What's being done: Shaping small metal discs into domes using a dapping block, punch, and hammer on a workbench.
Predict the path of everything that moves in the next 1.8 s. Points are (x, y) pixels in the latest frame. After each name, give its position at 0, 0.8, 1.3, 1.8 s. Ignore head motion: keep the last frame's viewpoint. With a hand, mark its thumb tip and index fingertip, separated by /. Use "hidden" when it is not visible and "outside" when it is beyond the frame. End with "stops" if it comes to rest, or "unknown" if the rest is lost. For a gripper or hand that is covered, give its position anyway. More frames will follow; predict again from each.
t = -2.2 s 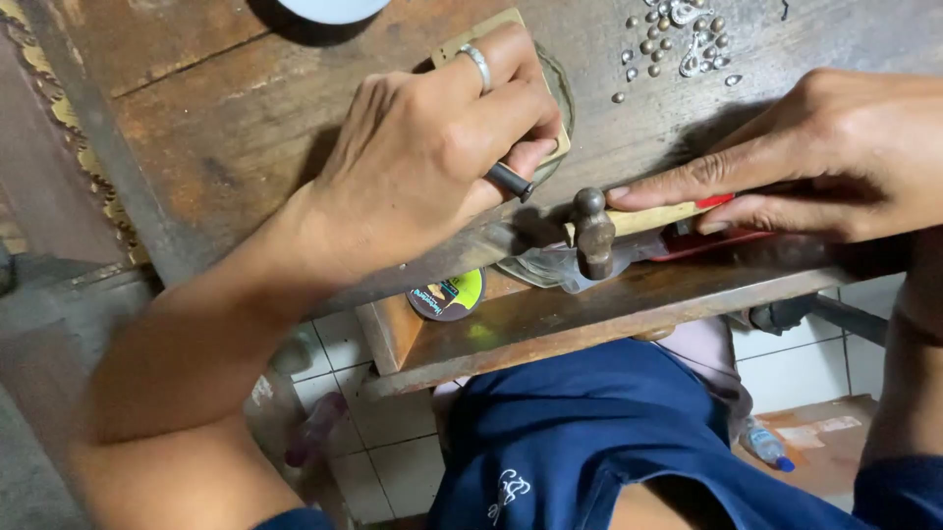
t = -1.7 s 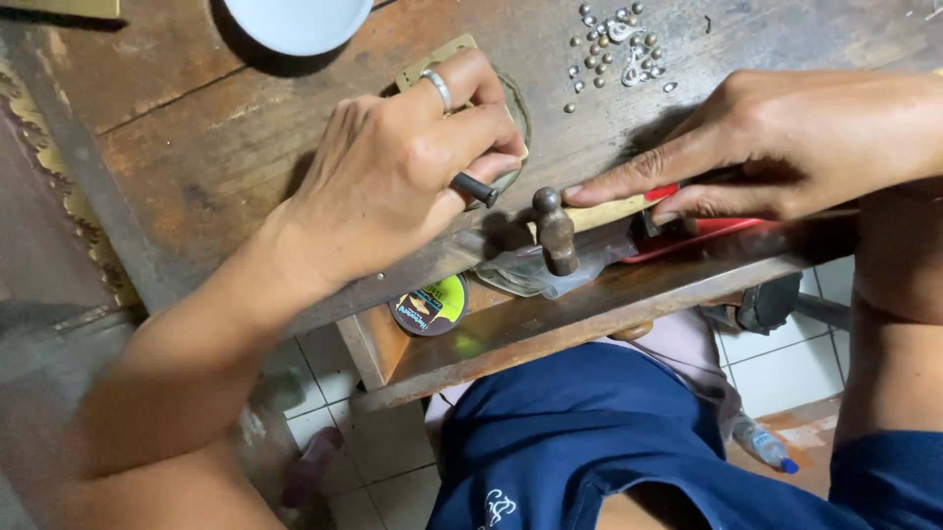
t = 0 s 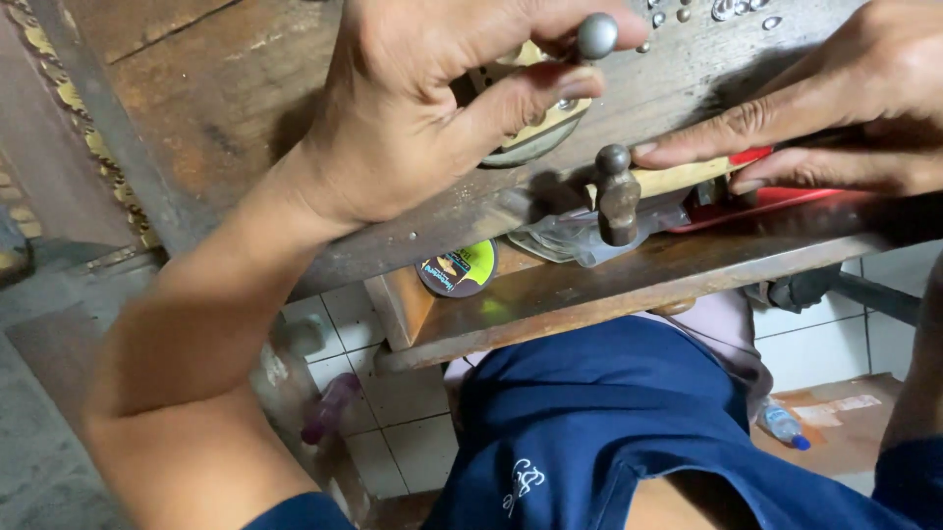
ball-peen hammer with wooden handle: (648, 184) (797, 52) (729, 49) outside
dark steel dapping punch: (581, 41) (605, 69) (610, 65) (615, 60)
left hand: (591, 72)/(616, 12) (624, 95)/(623, 53) (588, 93)/(631, 50) (625, 83)/(613, 50)
right hand: (749, 195)/(629, 152) (871, 90)/(857, 85) (824, 81)/(813, 82) (877, 50)/(895, 80)

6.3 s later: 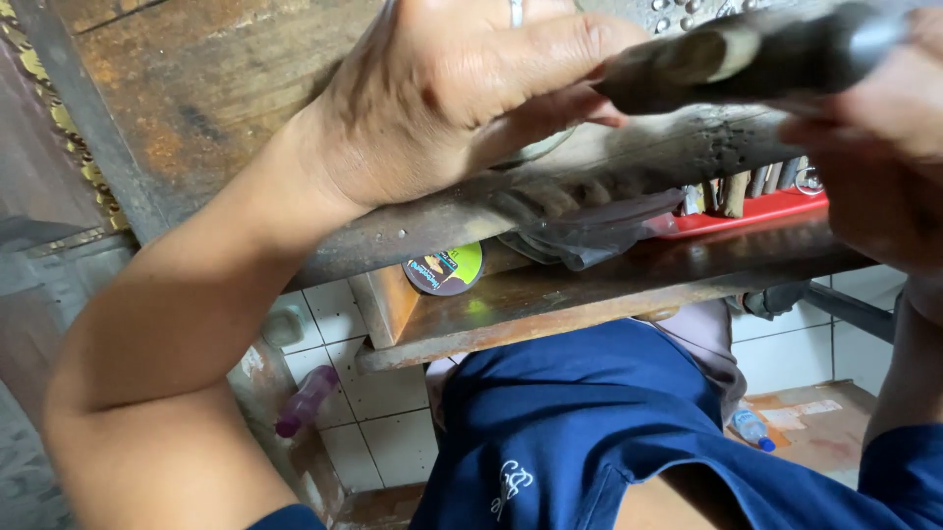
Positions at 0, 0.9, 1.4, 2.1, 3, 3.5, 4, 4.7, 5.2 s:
ball-peen hammer with wooden handle: (744, 59) (740, 79) (824, 37) (762, 85) (758, 68) (794, 111) (585, 256) (543, 316) (561, 317)
dark steel dapping punch: hidden (604, 89) (620, 41) (607, 91) (607, 75) (615, 91) outside (534, 87) outside
left hand: (622, 85)/(654, 68) (622, 92)/(640, 68) (616, 89)/(619, 21) (617, 93)/(645, 68) (630, 76)/(651, 47) (619, 106)/(631, 66) (509, 8)/(583, 9) (566, 117)/(582, 112) outside
right hand: (824, 90)/(818, 74) (864, 102)/(874, 142) (827, 159)/(855, 121) (814, 91)/(855, 139) (861, 126)/(841, 130) outside/(847, 74) (715, 233)/(586, 224) (590, 315)/(512, 308) (606, 301)/(532, 304)

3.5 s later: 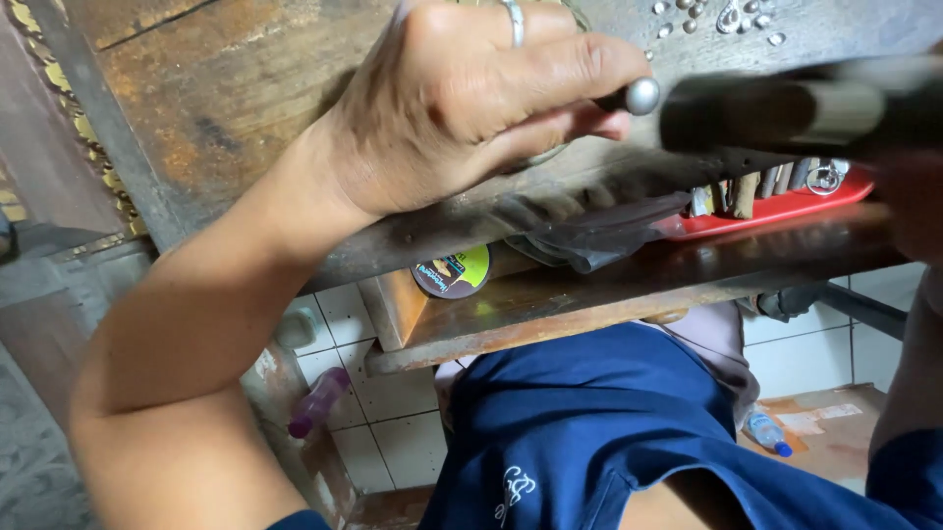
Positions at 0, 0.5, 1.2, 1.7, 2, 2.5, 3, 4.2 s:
ball-peen hammer with wooden handle: (810, 110) (597, 259) (554, 319) (572, 320) (579, 317) (582, 314) (593, 317) (585, 325)
dark steel dapping punch: (626, 99) outside (545, 94) outside outside outside outside (849, 60)
left hand: (630, 113)/(642, 74) (520, 21)/(593, 19) (576, 123)/(593, 118) outside outside outside outside (858, 34)/(874, 24)
right hand: outside/(866, 71) (728, 235)/(597, 228) (602, 318)/(523, 311) (617, 305)/(543, 307) (622, 302)/(545, 304) (623, 308)/(545, 306) (633, 314)/(556, 307) (634, 318)/(554, 311)

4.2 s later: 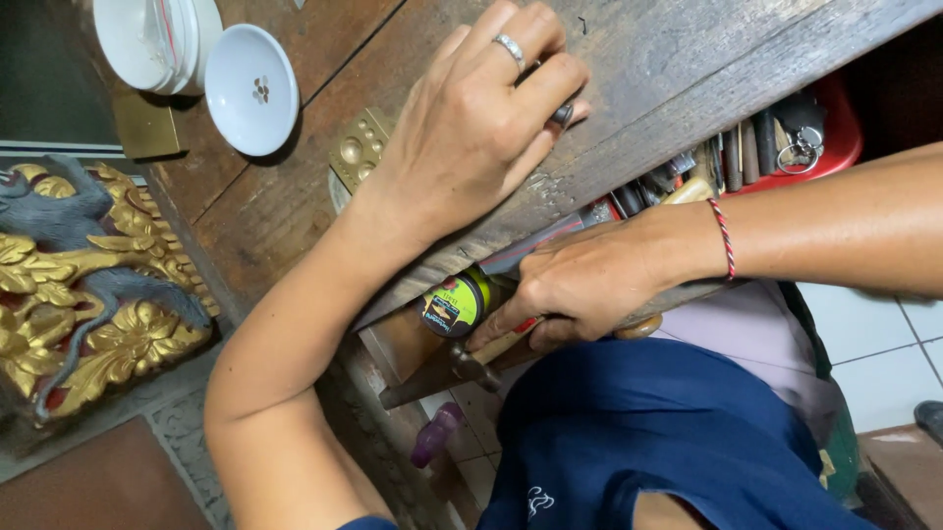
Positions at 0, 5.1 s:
dark steel dapping punch: (561, 113) (339, 189)
left hand: (568, 90)/(552, 89) (430, 227)/(316, 117)

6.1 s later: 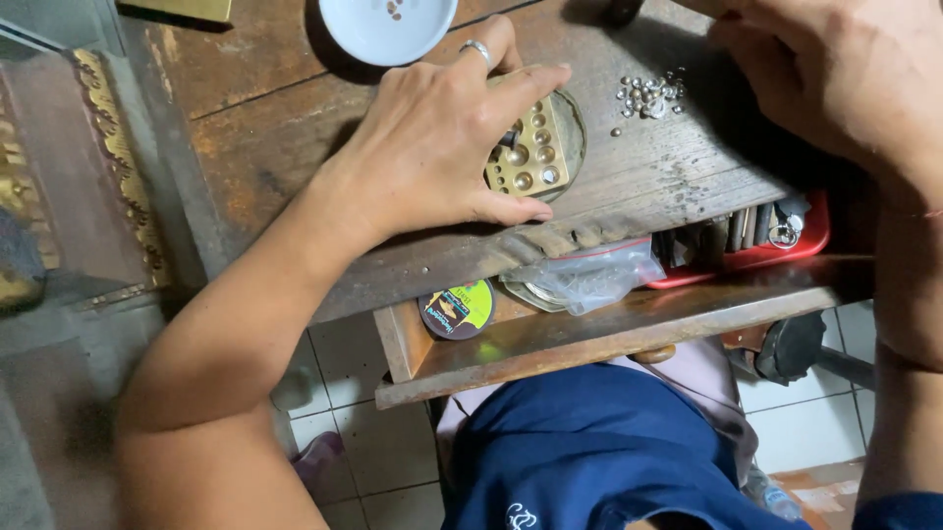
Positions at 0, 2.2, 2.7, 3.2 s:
ball-peen hammer with wooden handle: (626, 9) hidden (670, 101) (590, 146)
dark steel dapping punch: (508, 138) (593, 150) (568, 148) hidden
left hand: (540, 216)/(556, 67) (586, 155)/(586, 121) (568, 179)/(544, 154) (569, 181)/(551, 178)

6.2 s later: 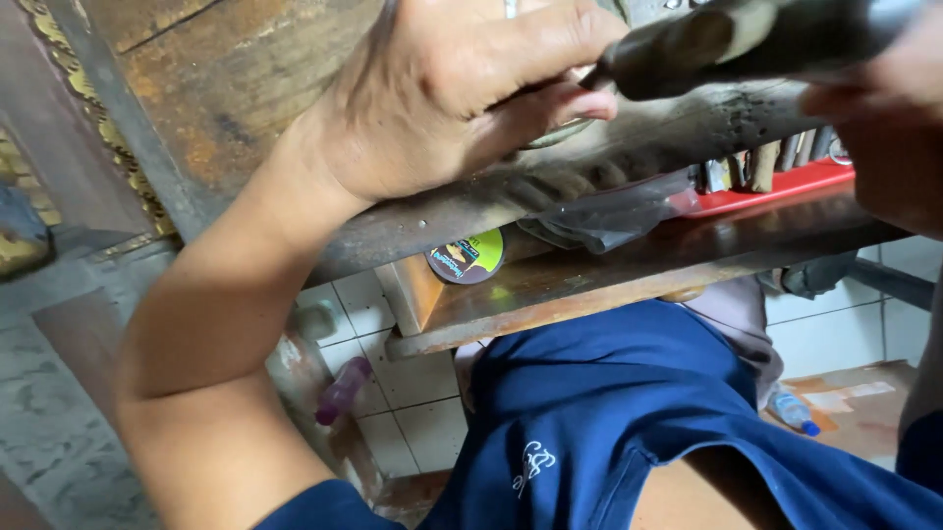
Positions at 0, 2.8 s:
dark steel dapping punch: (597, 77) (580, 89)
right hand: (831, 94)/(854, 100) (840, 103)/(796, 34)

